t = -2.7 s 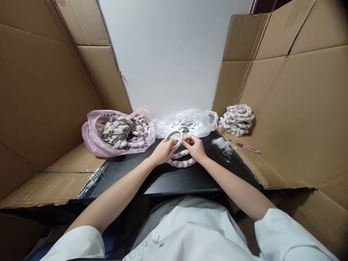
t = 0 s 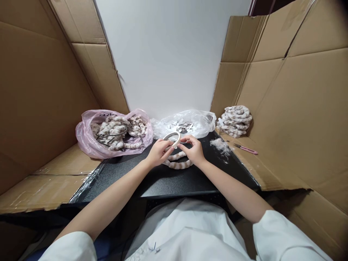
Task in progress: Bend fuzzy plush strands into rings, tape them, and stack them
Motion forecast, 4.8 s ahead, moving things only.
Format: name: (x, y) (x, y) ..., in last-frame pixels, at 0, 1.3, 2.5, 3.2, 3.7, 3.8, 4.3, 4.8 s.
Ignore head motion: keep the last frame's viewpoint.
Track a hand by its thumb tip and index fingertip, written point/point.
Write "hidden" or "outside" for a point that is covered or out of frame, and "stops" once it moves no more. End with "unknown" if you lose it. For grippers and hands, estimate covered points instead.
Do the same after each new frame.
white tape roll: (171, 140) (171, 141) (169, 139) (170, 140) (170, 141) (170, 141) (171, 142) (163, 143)
right hand: (178, 144)/(180, 142) (177, 146)/(181, 143) (179, 146)/(183, 143) (179, 148)/(180, 148) (184, 144)/(181, 142) (180, 145)/(180, 143) (180, 148)/(180, 149) (181, 147)/(183, 152)

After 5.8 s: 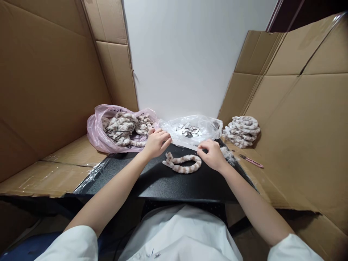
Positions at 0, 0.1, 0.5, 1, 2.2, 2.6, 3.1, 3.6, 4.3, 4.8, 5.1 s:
striped fuzzy plush strand: (183, 164) (183, 164) (183, 164) (183, 164) (183, 164) (184, 165) (189, 164) stops
white tape roll: (162, 136) (164, 136) (172, 136) (167, 135) (158, 148) stops
left hand: (172, 139)/(168, 144) (174, 140)/(170, 143) (178, 143)/(174, 144) (176, 136)/(172, 141) (158, 152)/(158, 149) (173, 154)/(171, 153) (181, 151)/(181, 153) (179, 152)/(178, 153) (180, 150)/(178, 149) (179, 153)/(177, 152) (178, 155)/(176, 157)
right hand: (198, 149)/(199, 156) (198, 152)/(201, 159) (184, 147)/(188, 142) (178, 142)/(180, 145) (165, 157)/(169, 137) (171, 149)/(179, 134) (180, 144)/(189, 132) (203, 131)/(204, 127) (182, 156)/(196, 128) (184, 155)/(193, 128) (184, 153)/(192, 128)

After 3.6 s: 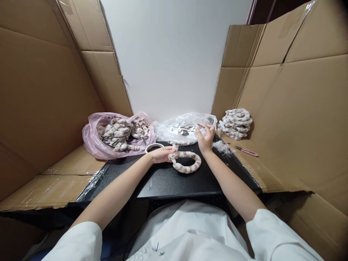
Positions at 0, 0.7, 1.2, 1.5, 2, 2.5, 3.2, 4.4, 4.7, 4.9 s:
striped fuzzy plush strand: (186, 161) (185, 159) (185, 159) (185, 160) (185, 160) (185, 159) (185, 155) (182, 154) (181, 145) (183, 147)
left hand: (176, 151)/(175, 151) (176, 148)/(174, 148) (175, 152)/(174, 150) (175, 153)/(173, 156) (176, 156)/(174, 159) (177, 153)/(176, 156) (179, 149)/(178, 149) (180, 146)/(179, 145) (179, 140)/(178, 140) (186, 146)/(185, 146)
right hand: (197, 127)/(198, 124) (179, 154)/(189, 125) (181, 152)/(187, 126) (181, 151)/(186, 126) (180, 152)/(186, 125) (182, 149)/(188, 123) (191, 131)/(186, 134) (176, 146)/(179, 153) (186, 137)/(187, 138) (188, 129)/(185, 131)

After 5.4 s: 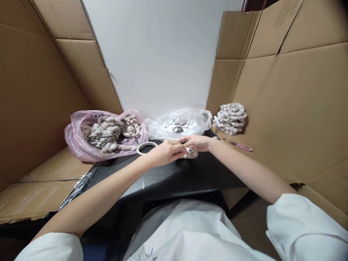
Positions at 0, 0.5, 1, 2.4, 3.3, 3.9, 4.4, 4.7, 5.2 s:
striped fuzzy plush strand: (189, 152) (187, 148) (179, 151) (185, 153) (186, 150) (188, 152) (190, 154) (185, 150) (187, 151)
left hand: (185, 153)/(186, 155) (183, 152)/(184, 153) (183, 154)/(178, 156) (183, 153)/(180, 160) (182, 156)/(183, 156) (182, 153)/(180, 153) (184, 157)/(182, 158) stops
right hand: (181, 150)/(177, 145) (181, 144)/(183, 133) (179, 149)/(178, 137) (185, 163)/(186, 149) (183, 152)/(182, 144) (181, 149)/(183, 140) (182, 154)/(184, 142) stops

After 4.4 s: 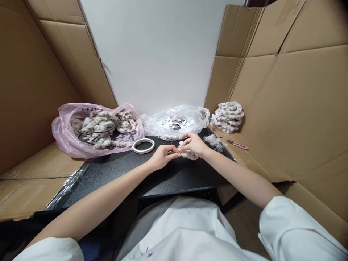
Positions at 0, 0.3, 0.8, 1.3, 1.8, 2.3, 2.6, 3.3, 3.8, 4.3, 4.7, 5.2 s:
striped fuzzy plush strand: (187, 152) (182, 148) (184, 148) (180, 151) (177, 156) (188, 156) (189, 155) (186, 152) (185, 154) stops
left hand: (181, 155)/(179, 156) (180, 152)/(176, 153) (178, 149)/(178, 154) (181, 149)/(177, 156) (180, 147)/(171, 155) (183, 155)/(184, 155) (183, 157)/(185, 153) (181, 155)/(180, 151) (183, 154)/(178, 156) (184, 154)/(179, 152) (183, 155)/(182, 152) (180, 155)/(178, 154)
right hand: (179, 152)/(181, 140) (178, 149)/(182, 142) (181, 150)/(181, 142) (183, 153)/(180, 149) (184, 146)/(181, 144) (179, 148)/(181, 154) (180, 151)/(179, 146) (179, 147)/(184, 138) (181, 152)/(185, 141) (182, 158)/(185, 151) (185, 155)/(188, 143) (187, 156)/(185, 156)

